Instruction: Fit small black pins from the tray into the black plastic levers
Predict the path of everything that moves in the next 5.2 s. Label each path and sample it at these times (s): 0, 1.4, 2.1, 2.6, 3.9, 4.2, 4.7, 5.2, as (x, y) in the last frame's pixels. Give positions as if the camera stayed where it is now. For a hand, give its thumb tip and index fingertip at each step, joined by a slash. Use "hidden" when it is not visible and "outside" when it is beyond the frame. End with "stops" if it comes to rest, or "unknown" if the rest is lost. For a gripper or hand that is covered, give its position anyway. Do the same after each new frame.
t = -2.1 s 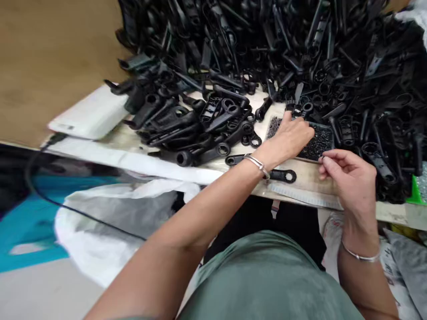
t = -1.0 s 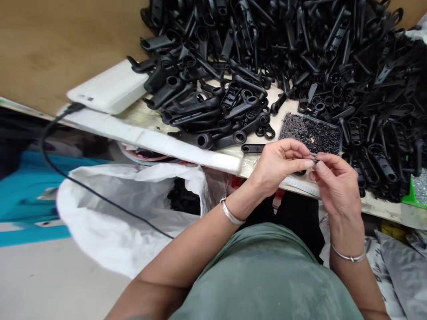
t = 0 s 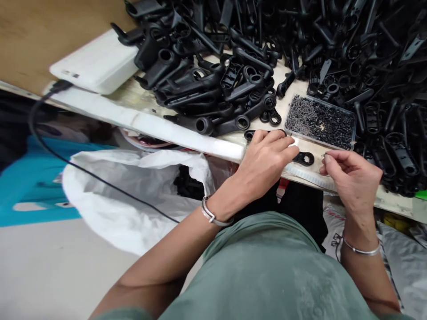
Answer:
black plastic lever: (300, 157) (299, 161) (297, 161) (300, 160) (302, 160) (303, 162) (310, 165) (309, 164)
small black pin: (324, 156) (310, 162) hidden hidden hidden hidden hidden hidden
left hand: (292, 154)/(295, 156) (291, 167)/(302, 168) (291, 166)/(301, 170) (291, 166)/(300, 170) (285, 167)/(305, 165) (286, 170)/(306, 167) (300, 175)/(311, 161) (299, 180)/(322, 167)
right hand: (324, 157)/(323, 156) (313, 164)/(308, 167) (317, 168)/(311, 172) (314, 166)/(314, 176) (316, 166)/(318, 154) (315, 167)/(319, 155) (316, 169)/(322, 154) (311, 165)/(313, 150)

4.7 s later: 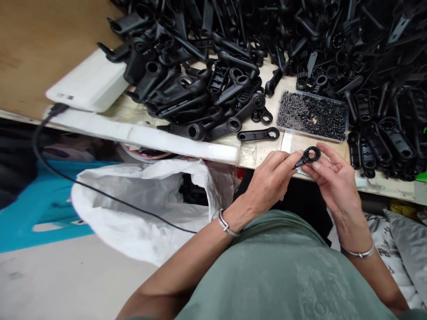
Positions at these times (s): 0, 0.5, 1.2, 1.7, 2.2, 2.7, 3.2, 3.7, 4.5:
black plastic lever: (304, 159) (302, 158) (397, 83) (405, 96) hidden hidden hidden hidden hidden
black plastic lever: (258, 135) (258, 135) (259, 134) (266, 135) (287, 154) (293, 155) (293, 152) (288, 152) (288, 152)
left hand: (295, 169)/(304, 154) (294, 175)/(314, 159) (249, 139)/(250, 138) (251, 142)/(258, 142) (270, 161)/(280, 159) (279, 165)/(287, 164) (282, 151)/(283, 152) (299, 106)/(300, 119) (305, 105)/(313, 108)
right hand: (310, 162)/(316, 146) (304, 159)/(306, 144) (405, 82)/(387, 74) (390, 92)/(377, 88) (310, 155)/(311, 143) (308, 153)/(308, 143) (324, 133)/(320, 133) (314, 126)/(311, 128) (325, 122)/(327, 119)

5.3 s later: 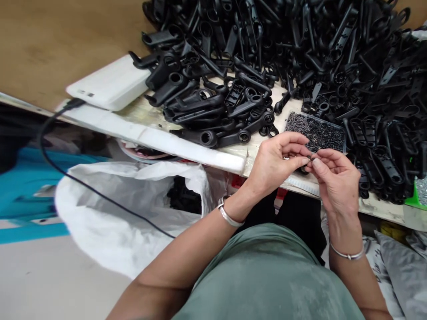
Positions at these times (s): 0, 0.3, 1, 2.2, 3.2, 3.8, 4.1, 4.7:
small black pin: (312, 157) (313, 156) (333, 162) (321, 158) (308, 133) (312, 146) (313, 154) (311, 160)
left hand: (311, 161)/(308, 143) (308, 160)/(307, 147) (287, 126)/(289, 134) (299, 138)/(305, 137) (303, 133)/(298, 131) (311, 144)/(302, 135) (322, 154)/(306, 145) (311, 162)/(306, 155)
right hand: (312, 160)/(321, 153) (315, 158)/(320, 154) (335, 163)/(335, 160) (320, 161)/(322, 157) (309, 135)/(307, 133) (313, 149)/(318, 144) (311, 160)/(318, 154) (312, 166)/(316, 160)

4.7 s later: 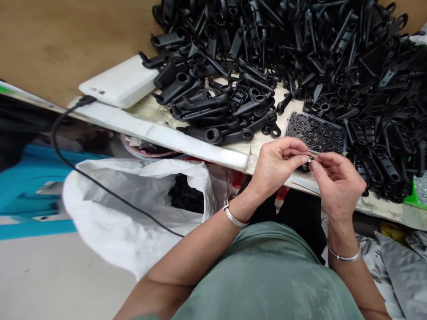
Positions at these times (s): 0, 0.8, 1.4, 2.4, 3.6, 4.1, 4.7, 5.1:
black plastic lever: (302, 167) (296, 165) (298, 171) (296, 171) (292, 171) (299, 171) (301, 167) (302, 168)
small black pin: (312, 157) (317, 168) (307, 171) hidden hidden hidden hidden hidden
left hand: (312, 159)/(307, 152) (286, 165)/(291, 164) (290, 174)/(294, 177) (288, 177)/(300, 176) (291, 177)/(296, 181) (284, 177)/(299, 178) (287, 176)/(305, 172) (289, 178)/(306, 172)
right hand: (313, 164)/(317, 157) (318, 168)/(322, 168) (312, 174)/(307, 178) (310, 172)/(305, 172) (310, 173)/(301, 176) (313, 168)/(315, 168) (313, 170)/(314, 158) (312, 172)/(315, 157)

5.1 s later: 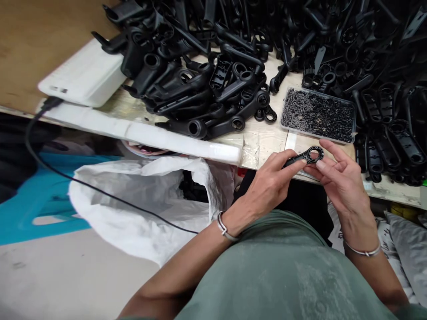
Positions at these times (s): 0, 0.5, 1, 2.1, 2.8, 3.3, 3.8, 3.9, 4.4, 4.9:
black plastic lever: (304, 157) (313, 160) (362, 147) (401, 114) hidden hidden hidden hidden hidden hidden
black plastic lever: hidden hidden hidden hidden hidden (289, 142) (293, 155) (292, 155) (293, 154) (296, 158)
left hand: (290, 169)/(309, 161) (297, 176)/(319, 163) (294, 172)/(309, 156) (240, 110)/(240, 130) (254, 105)/(246, 119) (276, 140)/(279, 142) (285, 160)/(287, 155) (286, 160)/(288, 154) (289, 160)/(292, 153) (293, 162)/(294, 155)
right hand: (315, 161)/(319, 142) (311, 162)/(315, 150) (368, 137)/(371, 112) (390, 118)/(396, 103) (350, 142)/(344, 133) (338, 129)/(334, 128) (332, 128)/(332, 127) (334, 126)/(333, 125) (305, 159)/(300, 155) (303, 163)/(301, 167)

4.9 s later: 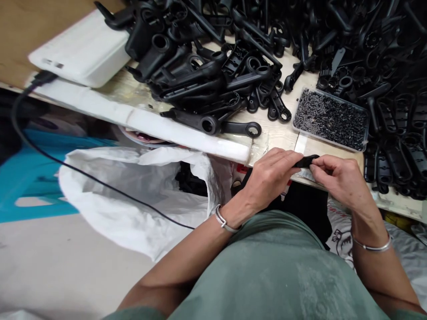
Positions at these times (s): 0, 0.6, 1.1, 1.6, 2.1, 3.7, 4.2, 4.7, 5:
small black pin: (312, 163) (314, 161) (316, 160) (319, 165) (317, 166) (346, 125) (340, 141) (334, 149) (338, 145)
left hand: (303, 166)/(305, 160) (302, 166)/(309, 163) (304, 166)/(307, 163) (307, 169)/(306, 161) (301, 170)/(303, 158) (310, 118)/(316, 127) (318, 139)/(330, 133) (324, 152)/(334, 151) (314, 126)/(319, 124)
right hand: (311, 168)/(308, 172) (315, 165)/(309, 169) (316, 167)/(311, 166) (324, 170)/(318, 172) (322, 172)/(317, 178) (346, 128)/(349, 122) (340, 142)/(342, 135) (339, 148)/(332, 154) (337, 145)/(336, 142)

